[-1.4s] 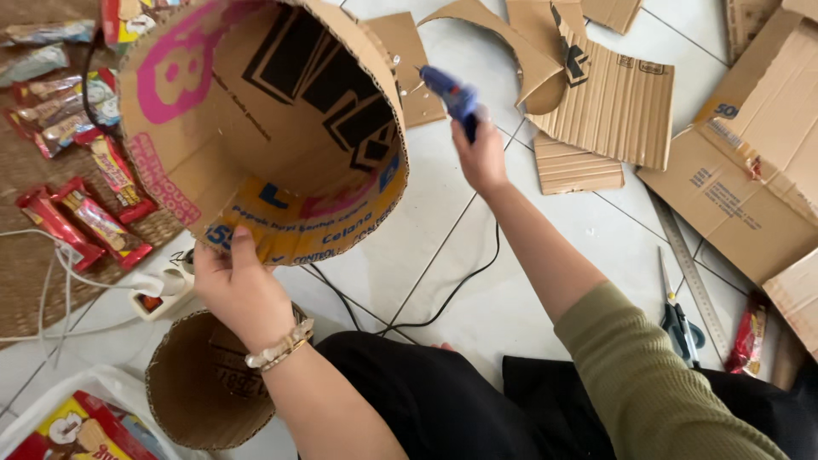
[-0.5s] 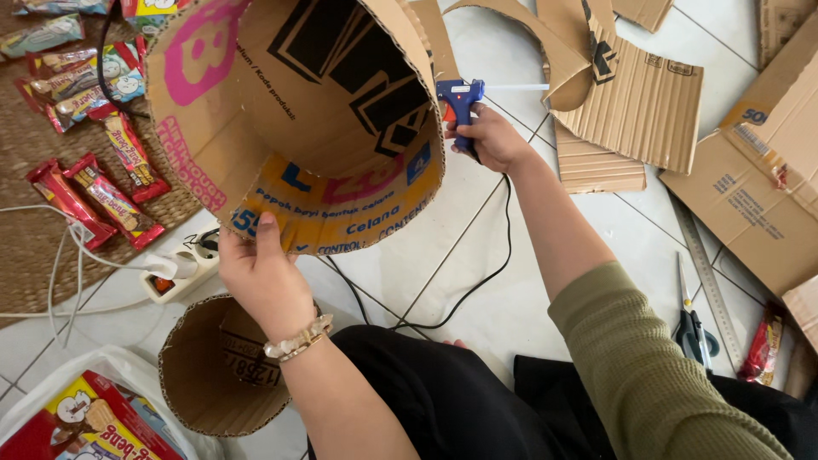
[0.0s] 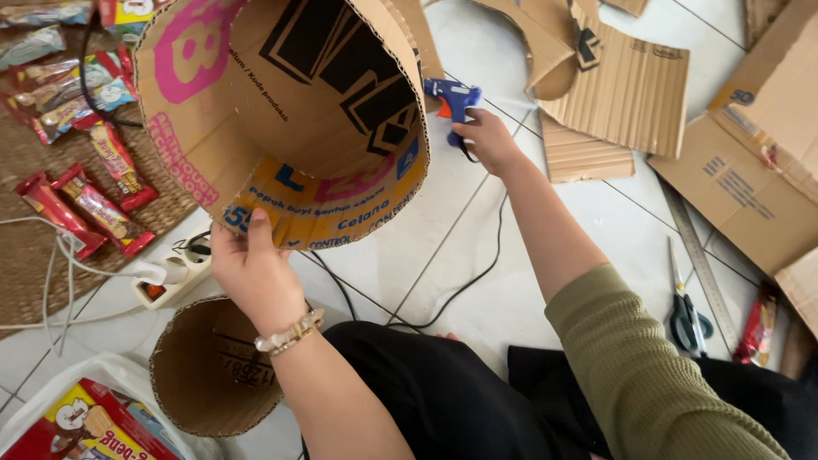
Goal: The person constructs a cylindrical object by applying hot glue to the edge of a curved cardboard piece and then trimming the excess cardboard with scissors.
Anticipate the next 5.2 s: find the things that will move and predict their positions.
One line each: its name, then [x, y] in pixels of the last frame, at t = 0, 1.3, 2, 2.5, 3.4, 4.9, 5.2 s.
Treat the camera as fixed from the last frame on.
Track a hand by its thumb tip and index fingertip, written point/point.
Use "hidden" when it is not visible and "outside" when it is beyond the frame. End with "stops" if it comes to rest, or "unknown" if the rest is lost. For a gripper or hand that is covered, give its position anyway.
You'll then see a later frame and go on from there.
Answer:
wide cardboard cylinder with pink and yellow print inside: [281, 112] [461, 147] [469, 154] [491, 163] [523, 205] [487, 209] [456, 227]
blue hot glue gun: [455, 101] hidden hidden hidden hidden [512, 124] [512, 124]
black-handled scissors: [684, 307] [720, 314] [747, 279] outside [789, 381] [710, 345] [644, 331]
left hand: [256, 221]/[246, 210] [375, 233]/[369, 229] [367, 237]/[364, 226] [390, 238]/[382, 225] [416, 266]/[413, 257] [406, 241]/[395, 249] [420, 241]/[382, 230]
right hand: [448, 129]/[461, 112] [652, 317]/[674, 325] [696, 297]/[700, 282] [765, 309]/[760, 292] [655, 360]/[634, 333] [606, 331]/[614, 324] [560, 335]/[569, 325]

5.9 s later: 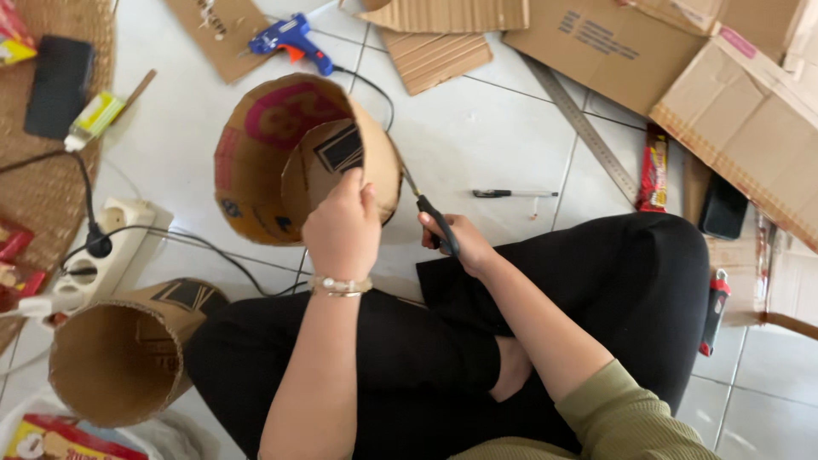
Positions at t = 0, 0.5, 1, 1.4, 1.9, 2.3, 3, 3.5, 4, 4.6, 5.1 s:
wide cardboard cylinder with pink and yellow print inside: [307, 161] [302, 171] [301, 171] [307, 175] [315, 168] [319, 172] [327, 162] [331, 156] [333, 153] [361, 173] [331, 189]
black-handled scissors: [424, 207] [418, 208] [418, 210] [420, 204] [425, 200] [429, 196] [436, 189] [442, 181] [444, 177] [497, 172] [447, 210]
left hand: [370, 200]/[362, 184] [372, 199]/[365, 186] [368, 199]/[361, 187] [369, 202]/[363, 189] [369, 201]/[363, 188] [372, 202]/[365, 187] [374, 203]/[371, 188] [381, 208]/[376, 192] [389, 213]/[387, 197] [375, 208]/[372, 190] [364, 198]/[354, 185]
right hand: [419, 220]/[425, 246] [413, 225]/[424, 250] [411, 230]/[428, 254] [411, 222]/[426, 248] [415, 219]/[432, 246] [419, 216]/[437, 241] [426, 209]/[441, 236] [433, 199]/[443, 229] [434, 194]/[443, 224] [485, 188]/[482, 218] [436, 236]/[454, 252]

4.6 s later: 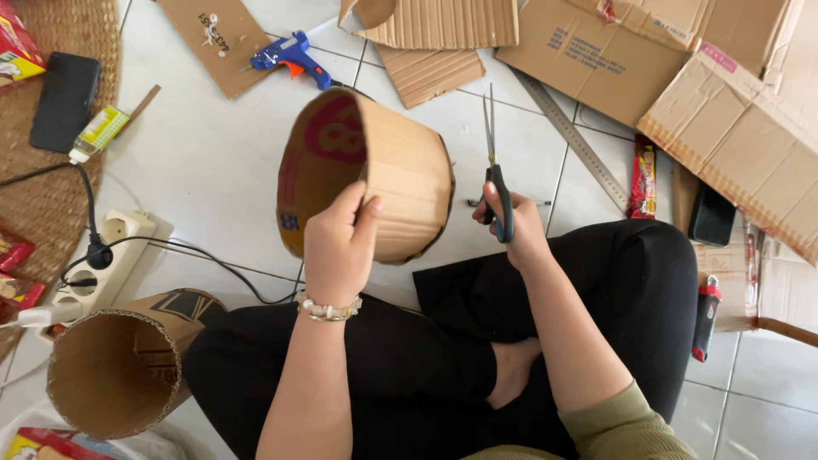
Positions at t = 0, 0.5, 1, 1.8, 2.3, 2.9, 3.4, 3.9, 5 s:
wide cardboard cylinder with pink and yellow print inside: [364, 176] [331, 194] [321, 193] [319, 193] [322, 191] [313, 193] [313, 164] [309, 198] [305, 207]
black-handled scissors: [495, 175] [447, 212] [439, 203] [438, 202] [438, 200] [441, 207] [443, 193] [432, 213] [427, 209]
left hand: [378, 207]/[375, 192] [368, 198]/[358, 186] [378, 195]/[367, 183] [381, 199]/[370, 185] [382, 202]/[373, 186] [339, 182]/[320, 167] [386, 192]/[377, 172] [361, 187]/[345, 163] [363, 188]/[348, 165]
right hand: [483, 190]/[480, 220] [437, 237]/[453, 253] [431, 228]/[449, 251] [429, 224]/[447, 248] [429, 221]/[446, 246] [436, 227]/[446, 247] [438, 212]/[440, 234] [423, 239]/[435, 248] [417, 234]/[439, 253]

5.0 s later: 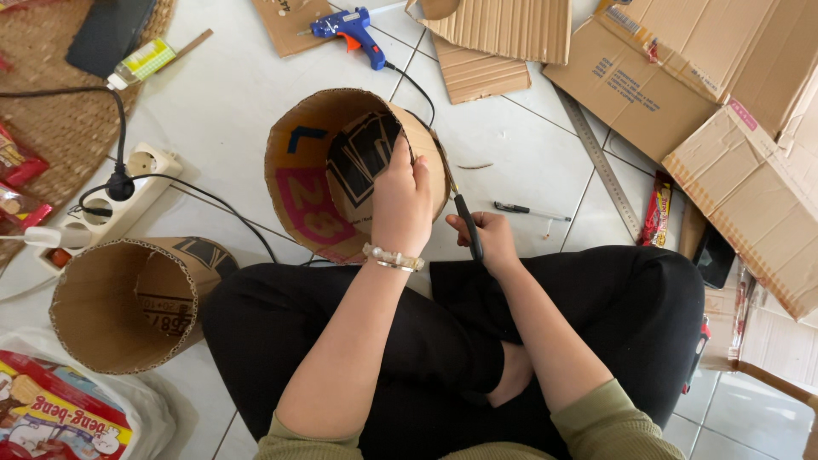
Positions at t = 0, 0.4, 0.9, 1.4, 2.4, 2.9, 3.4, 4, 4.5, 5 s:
wide cardboard cylinder with pink and yellow print inside: [358, 175] [362, 170] [369, 167] [363, 169] [381, 167] [366, 166] [329, 158] [319, 144] [321, 149] [314, 162]
black-handled scissors: [460, 203] [462, 196] [467, 192] [466, 188] [475, 191] [491, 187] [501, 184] [491, 191] [490, 193] [494, 186]
left hand: [421, 166]/[405, 143] [430, 174]/[415, 146] [435, 180]/[426, 152] [440, 183]/[435, 151] [447, 187]/[441, 158] [435, 173]/[428, 148] [356, 154]/[357, 149] [359, 147]/[341, 113] [371, 143]/[368, 127] [391, 156]/[367, 130]
right hand: [447, 226]/[463, 248] [449, 215]/[464, 238] [455, 209]/[467, 235] [460, 203]/[467, 231] [467, 208]/[474, 235] [487, 200]/[483, 223] [498, 199]/[491, 223] [483, 209]/[485, 231] [474, 226]/[478, 220] [474, 213]/[479, 215]

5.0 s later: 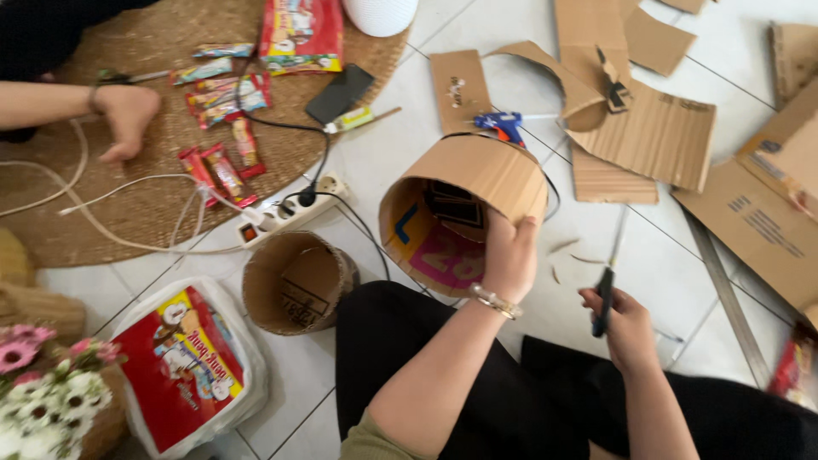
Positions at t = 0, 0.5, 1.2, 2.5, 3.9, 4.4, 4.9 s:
wide cardboard cylinder with pink and yellow print inside: [464, 213] [489, 214] [489, 220] stops
black-handled scissors: [607, 279] [590, 267] [589, 267] [596, 271] [596, 282] stops
left hand: [530, 224]/[513, 201] [548, 243]/[524, 200] [558, 274]/[550, 225] [560, 281]/[554, 237] [561, 281]/[561, 237] [557, 281]/[564, 239] [560, 290]/[570, 244]
right hand: [582, 297]/[585, 302] [570, 283]/[570, 285] [574, 288]/[578, 295] [581, 292]/[588, 305] [579, 298]/[585, 317] stops

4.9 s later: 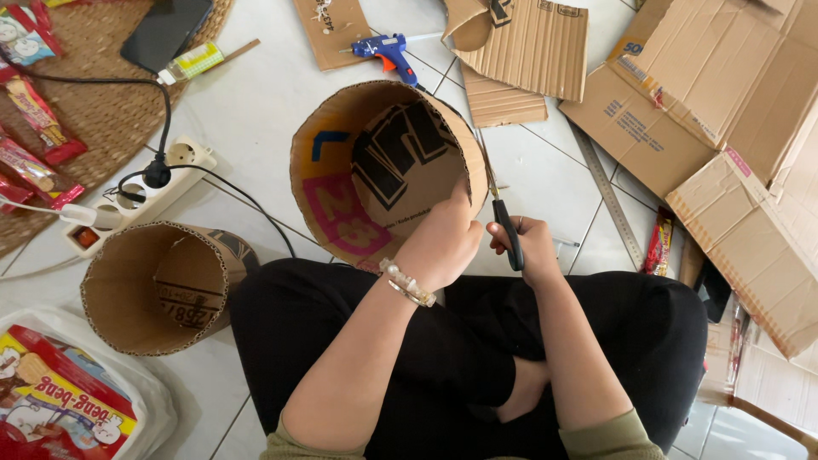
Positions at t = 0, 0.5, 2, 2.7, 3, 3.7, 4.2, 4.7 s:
wide cardboard cylinder with pink and yellow print inside: [389, 174] [391, 173] [365, 111] [298, 116] [318, 136] [321, 136] [343, 155] [348, 164]
black-handled scissors: [500, 210] [503, 211] [595, 213] [587, 214] [561, 205] [551, 192] [530, 171] [530, 171]
left hand: [467, 237]/[471, 183] [469, 238]/[471, 186] [301, 127]/[295, 107] [379, 181]/[367, 172] [396, 196]/[377, 155] [269, 108]/[255, 72] [280, 120]/[281, 121] [295, 125]/[297, 132]
right hand: [487, 232]/[497, 248] [486, 231]/[499, 249] [562, 232]/[563, 236] [557, 238]/[565, 246] [539, 236]/[552, 239] [565, 208]/[575, 226] [534, 167]/[538, 174] [399, 120]/[394, 110]

